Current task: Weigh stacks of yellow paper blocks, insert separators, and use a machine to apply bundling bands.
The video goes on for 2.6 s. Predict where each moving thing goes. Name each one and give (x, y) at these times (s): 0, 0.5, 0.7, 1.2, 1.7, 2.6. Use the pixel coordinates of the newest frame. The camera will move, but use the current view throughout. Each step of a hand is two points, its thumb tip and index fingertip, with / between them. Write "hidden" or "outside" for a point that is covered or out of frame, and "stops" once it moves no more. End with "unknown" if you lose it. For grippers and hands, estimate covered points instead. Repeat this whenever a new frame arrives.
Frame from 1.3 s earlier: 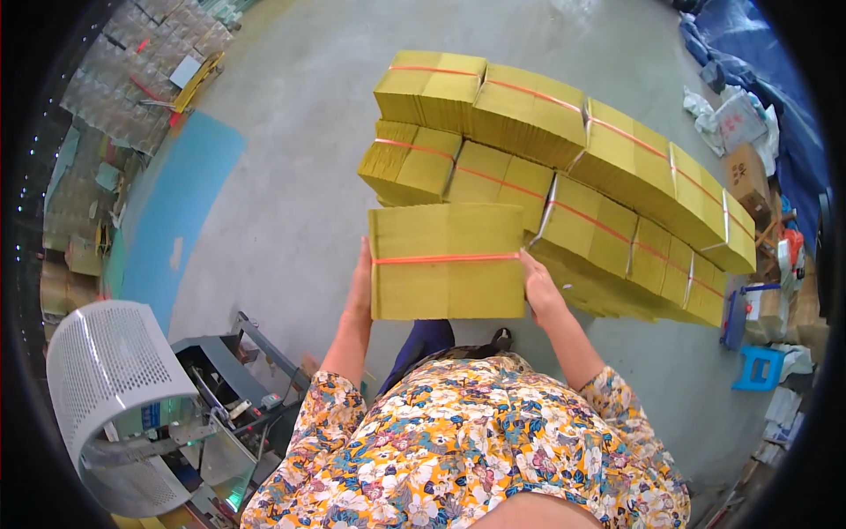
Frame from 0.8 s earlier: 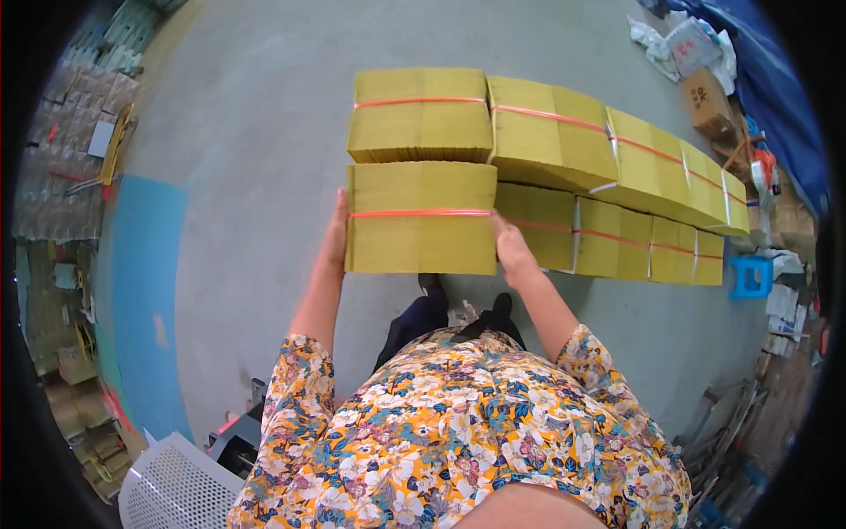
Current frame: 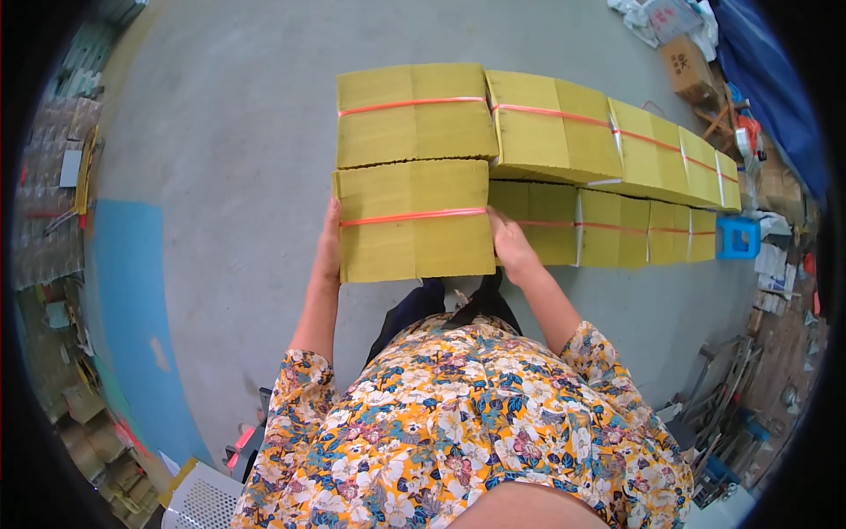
banded yellow paper bundle: (415, 218) (416, 223) (418, 222) (407, 226) (438, 224) hidden
left hand: (331, 199)/(355, 190) (338, 200)/(351, 189) (341, 202)/(347, 186) (353, 202)/(345, 194) (461, 415)/(439, 415) unknown
right hand: (488, 207)/(476, 206) (494, 210)/(478, 211) (498, 217)/(483, 215) (489, 227)/(476, 223) (463, 367)/(461, 368) (476, 528)/(480, 523)

